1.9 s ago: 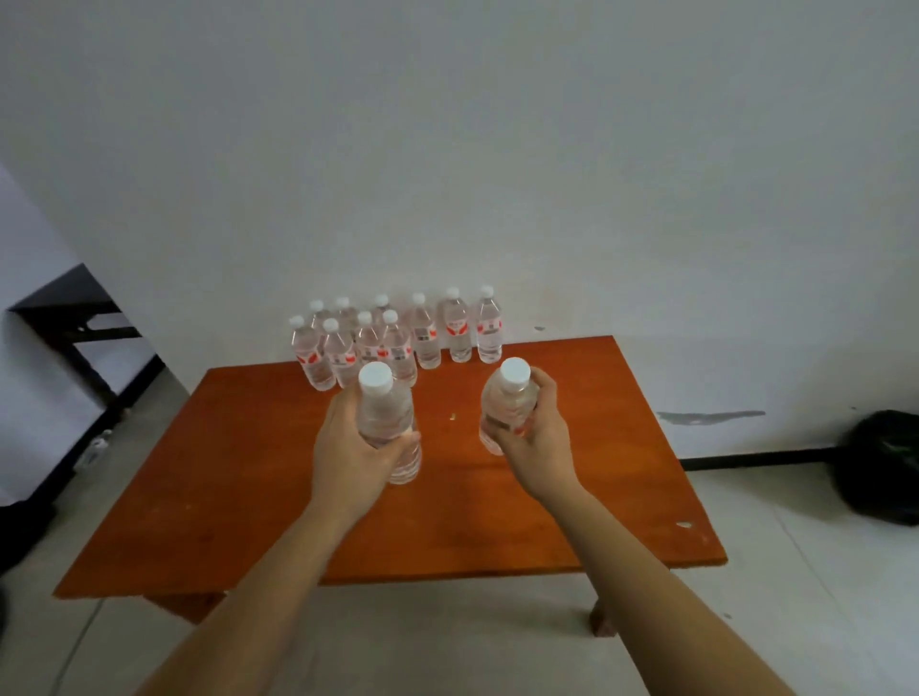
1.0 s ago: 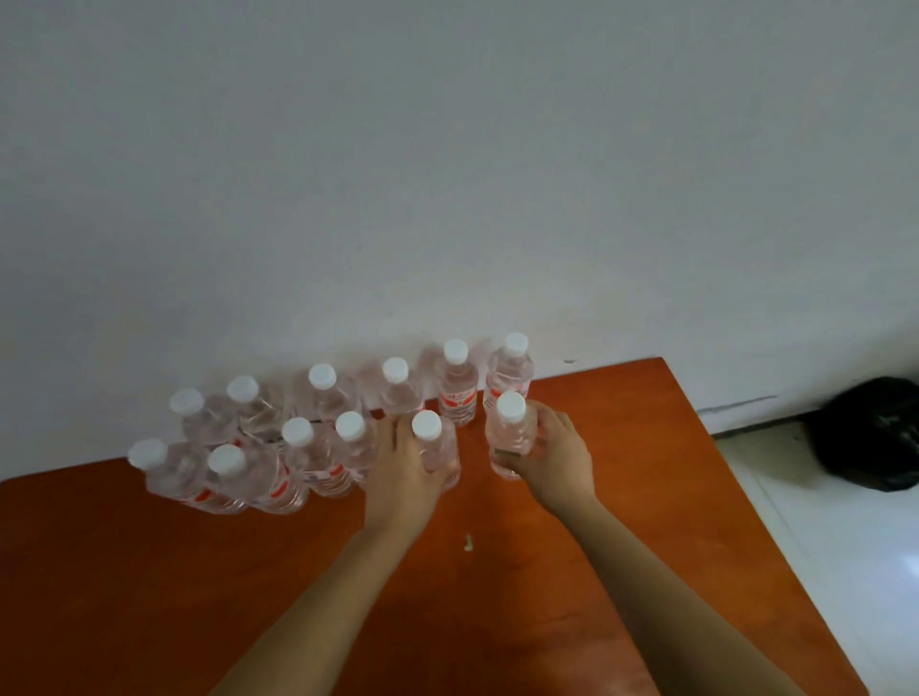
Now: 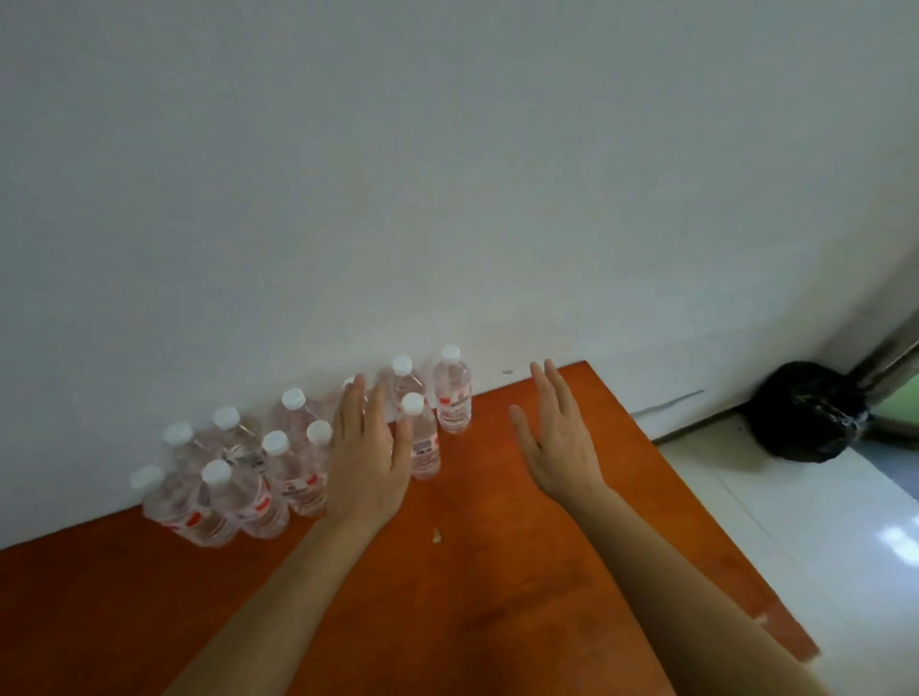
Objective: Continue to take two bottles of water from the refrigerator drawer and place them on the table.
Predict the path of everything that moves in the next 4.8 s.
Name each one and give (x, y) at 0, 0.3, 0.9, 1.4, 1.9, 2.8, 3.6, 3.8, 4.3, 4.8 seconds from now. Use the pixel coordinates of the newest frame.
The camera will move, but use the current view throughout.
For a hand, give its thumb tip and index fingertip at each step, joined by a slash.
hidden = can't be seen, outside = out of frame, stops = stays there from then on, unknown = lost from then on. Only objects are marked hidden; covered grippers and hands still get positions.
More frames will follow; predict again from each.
left hand: (406, 413)/(380, 377) (802, 532)/(755, 440) unknown
right hand: (513, 404)/(535, 360) outside unknown

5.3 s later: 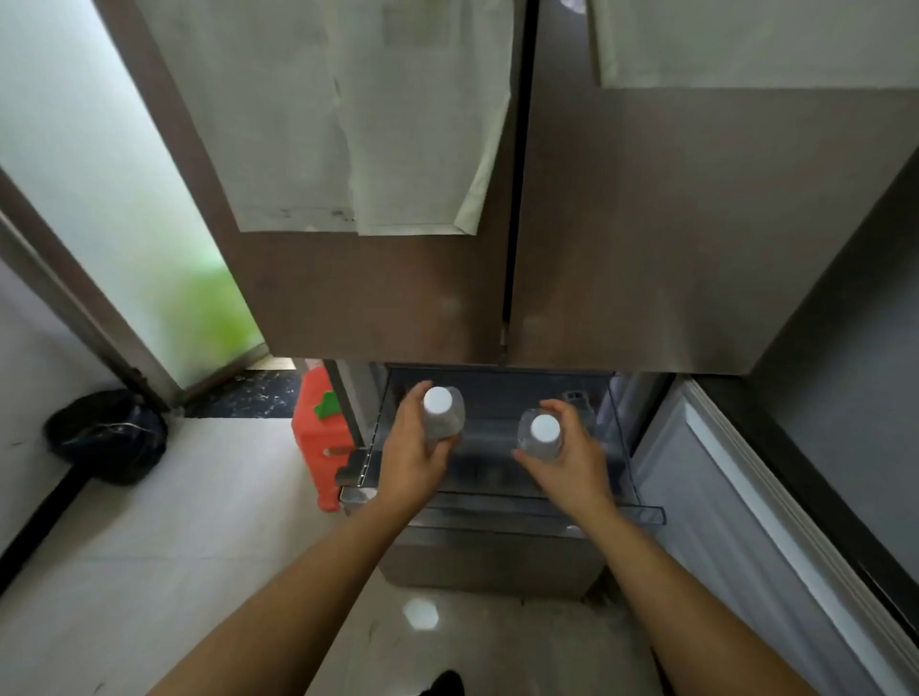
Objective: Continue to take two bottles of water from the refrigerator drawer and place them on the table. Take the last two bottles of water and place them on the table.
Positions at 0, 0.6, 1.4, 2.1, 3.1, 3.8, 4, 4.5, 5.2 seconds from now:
clear water bottle with white cap: (442, 412) outside hidden hidden hidden hidden hidden hidden hidden
clear water bottle with white cap: (541, 433) (222, 556) hidden hidden outside outside outside outside hidden
left hand: (456, 436)/(430, 386) outside unknown
right hand: (512, 456)/(539, 408) (167, 629)/(205, 522) unknown

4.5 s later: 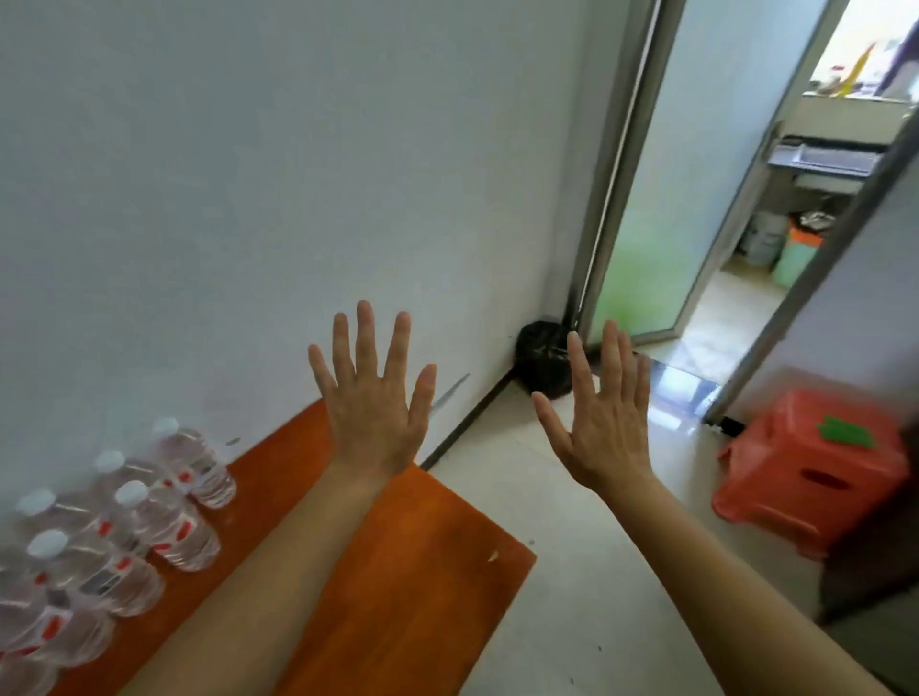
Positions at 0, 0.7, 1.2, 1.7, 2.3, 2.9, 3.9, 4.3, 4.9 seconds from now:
left hand: (430, 365)/(399, 313) outside outside outside outside outside outside outside outside
right hand: (539, 395)/(577, 335) outside outside outside outside outside outside outside outside

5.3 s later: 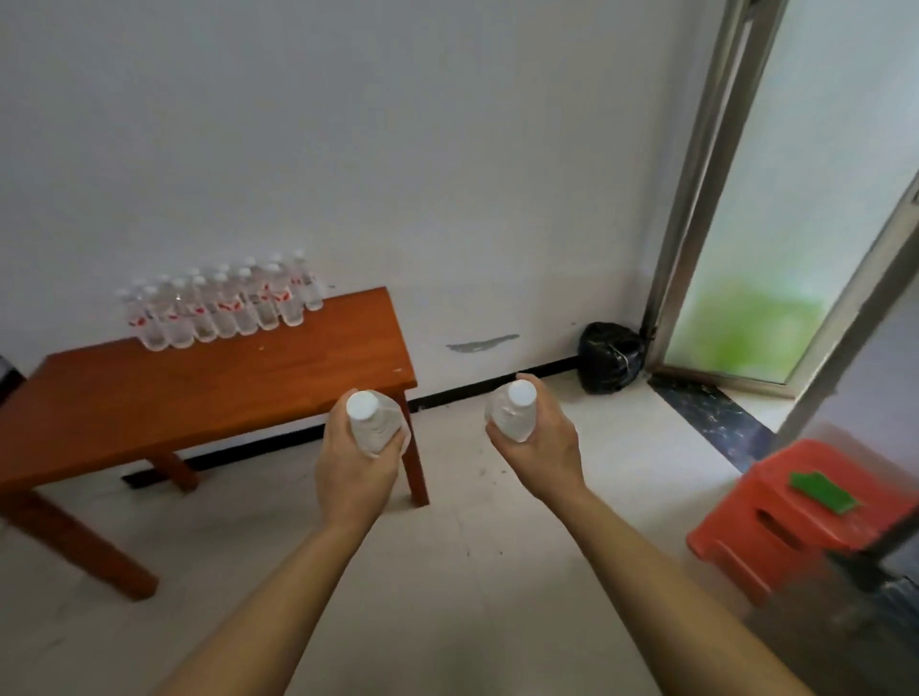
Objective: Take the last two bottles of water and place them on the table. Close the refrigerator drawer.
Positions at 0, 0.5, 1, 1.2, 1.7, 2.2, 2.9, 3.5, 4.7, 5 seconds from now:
clear water bottle with white cap: (376, 423) (255, 359) (269, 279) (271, 265) (303, 275) (313, 281) (309, 278) (298, 268) hidden hidden
clear water bottle with white cap: (513, 410) (330, 340) (327, 263) (327, 253) (331, 250) (328, 259) (328, 263) (315, 252) hidden hidden
left hand: (406, 431)/(357, 393) (278, 363)/(236, 337) (286, 279)/(259, 262) (287, 268)/(265, 248) (310, 276)/(299, 264) (316, 282)/(309, 272) (310, 284)/(300, 269) (298, 270)/(290, 262) (464, 519)/(521, 471) outside/(702, 651)
right hand: (486, 428)/(514, 384) (324, 352)/(340, 326) (320, 276)/(334, 256) (322, 262)/(337, 249) (330, 263)/(341, 251) (325, 271)/(334, 260) (326, 279)/(342, 261) (342, 275)/(355, 263) outside outside

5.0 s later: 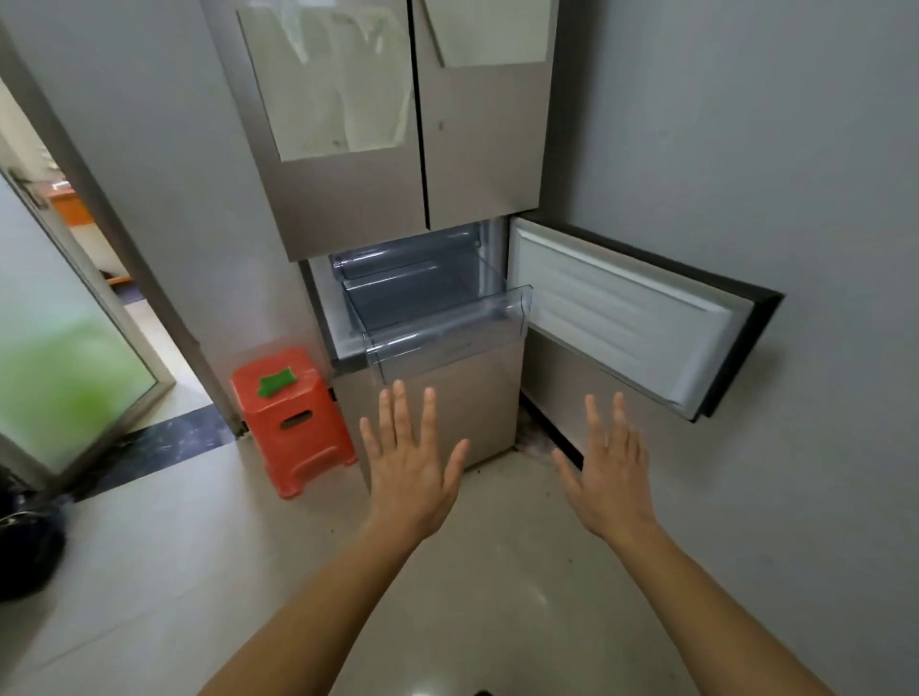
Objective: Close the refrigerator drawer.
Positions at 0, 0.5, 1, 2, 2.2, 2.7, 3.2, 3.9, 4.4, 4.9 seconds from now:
clear plastic refrigerator drawer: (434, 309) (434, 309) (440, 304) (420, 299) (420, 297) (398, 288) (398, 288) (398, 288) (398, 288) hidden
refrigerator compartment door with white lining: (632, 313) (632, 313) (632, 313) (632, 313) (632, 313) (610, 297) (625, 317) (508, 323) (452, 290) (441, 286)
left hand: (459, 444)/(425, 395) (425, 315)/(389, 331) (417, 318)/(413, 327) (397, 303)/(380, 289) (403, 304)/(382, 287) (474, 271)/(459, 278) (613, 277)/(603, 298) (480, 301)/(491, 325) (371, 301)/(329, 289) (337, 282)/(303, 310)
right hand: (557, 452)/(595, 400) (513, 320)/(547, 312) (482, 290)/(487, 303) (451, 288)/(455, 273) (448, 293)/(453, 271) (555, 236)/(557, 228) (683, 255)/(683, 274) (511, 302)/(528, 297) (403, 277)/(442, 283) (410, 282)/(435, 266)

